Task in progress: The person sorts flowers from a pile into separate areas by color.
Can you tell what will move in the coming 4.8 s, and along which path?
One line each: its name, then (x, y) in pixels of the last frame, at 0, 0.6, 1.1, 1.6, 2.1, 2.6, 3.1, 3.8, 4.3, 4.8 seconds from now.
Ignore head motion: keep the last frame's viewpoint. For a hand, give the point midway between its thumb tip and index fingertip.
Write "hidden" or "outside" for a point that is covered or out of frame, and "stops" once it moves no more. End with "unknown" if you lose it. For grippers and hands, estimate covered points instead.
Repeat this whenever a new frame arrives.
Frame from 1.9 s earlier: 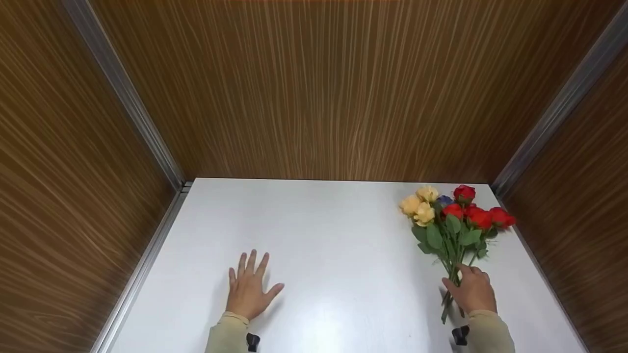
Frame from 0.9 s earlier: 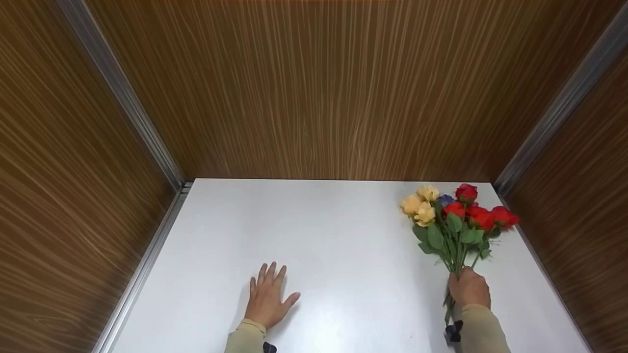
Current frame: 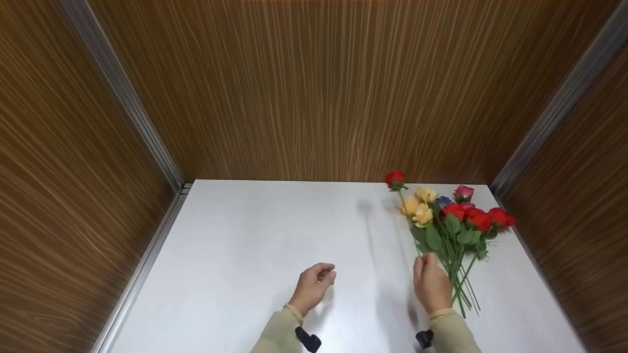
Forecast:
small red rose with bare stem: (406, 214) (344, 222) (329, 222) (327, 222) (318, 225) (291, 223) (238, 217) (199, 226) (188, 233) (186, 228)
left hand: (341, 267) (349, 245) (350, 239) (353, 242) (344, 241) (312, 241) (244, 242) (194, 252) (179, 267) (175, 269)
right hand: (424, 257) (379, 266) (370, 268) (368, 270) (371, 274) (412, 272) (433, 278) stops

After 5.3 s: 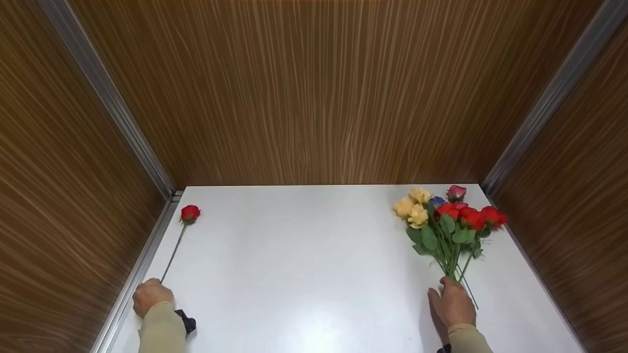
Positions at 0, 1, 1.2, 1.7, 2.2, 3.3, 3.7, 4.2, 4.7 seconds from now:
large red rose with leaves: (447, 227) (447, 227) (446, 228) (446, 228) (446, 225) (415, 224) (398, 228) (393, 233) (390, 235)
left hand: (164, 284) (166, 286) (165, 286) (173, 279) (210, 256) (357, 279) (373, 292) (370, 300) (365, 301)
right hand: (441, 283) (456, 289) (455, 288) (449, 277) (445, 269) (399, 268) (380, 274) (372, 280) (368, 282)

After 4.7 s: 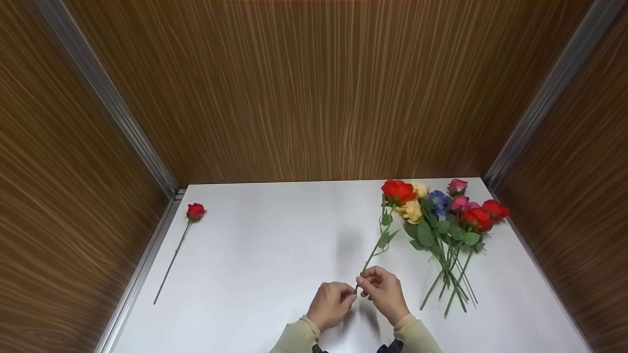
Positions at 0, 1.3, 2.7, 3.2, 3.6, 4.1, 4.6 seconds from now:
large red rose with leaves: (386, 228) (238, 205) (195, 225) stops
left hand: (360, 295) (214, 255) (173, 279) stops
right hand: (364, 275) (424, 258) (420, 259) (436, 246) (441, 242) (441, 247) (444, 247)

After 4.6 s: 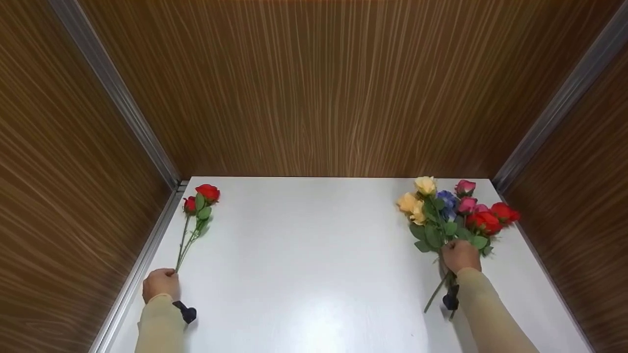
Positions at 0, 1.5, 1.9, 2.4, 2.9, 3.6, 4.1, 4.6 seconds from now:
yellow rose with leaves: (435, 206) (443, 192) (425, 204) (400, 213) (390, 216) (393, 219) (361, 209) (317, 199)
left hand: (182, 271) (258, 246) (306, 262) (348, 277) (358, 286) (356, 284) (331, 276) (298, 268)
right hand: (451, 249) (435, 226) (408, 238) (380, 253) (369, 261) (368, 260) (386, 255) (404, 254)

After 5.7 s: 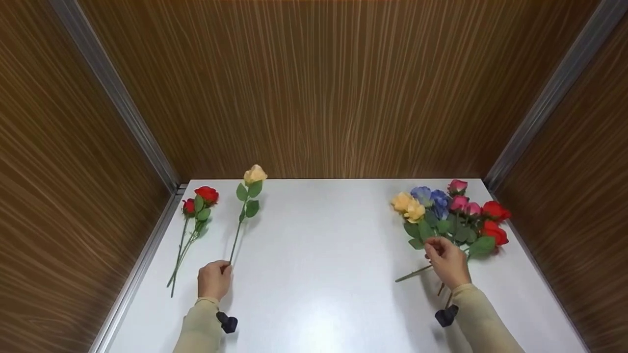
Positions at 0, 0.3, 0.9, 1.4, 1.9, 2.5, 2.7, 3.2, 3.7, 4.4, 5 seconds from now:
blue flower with thin stem: (440, 204) (440, 204) (440, 204) (440, 204) (440, 204) (440, 204) (440, 203) (442, 200) (448, 201) (459, 192) (447, 182)
right hand: (430, 242) (439, 241) (452, 232) (454, 239) (457, 248) (458, 249) (459, 248) (460, 243) (460, 235) (462, 219) (449, 204)

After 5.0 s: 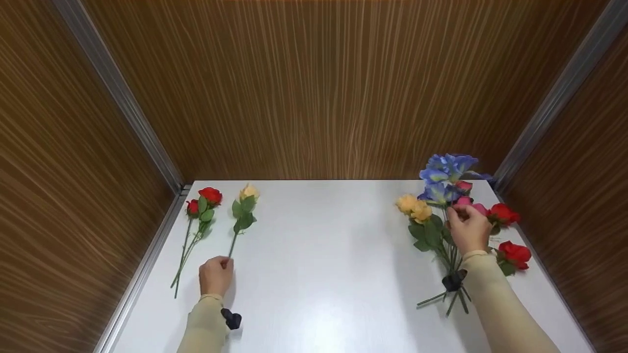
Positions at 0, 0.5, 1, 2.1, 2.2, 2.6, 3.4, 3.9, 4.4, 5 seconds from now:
blue flower with thin stem: (451, 183) (415, 191) (387, 208) (378, 217) (378, 217) (379, 215) (303, 213) (290, 213) stops
left hand: (238, 257) (289, 249) (332, 264) (341, 284) (341, 284) (338, 280) (301, 269) (292, 268) (289, 267) (287, 267)
right hand: (454, 205) (407, 214) (376, 231) (364, 241) (364, 241) (364, 240) (423, 235) (462, 228) (469, 230) (462, 243)

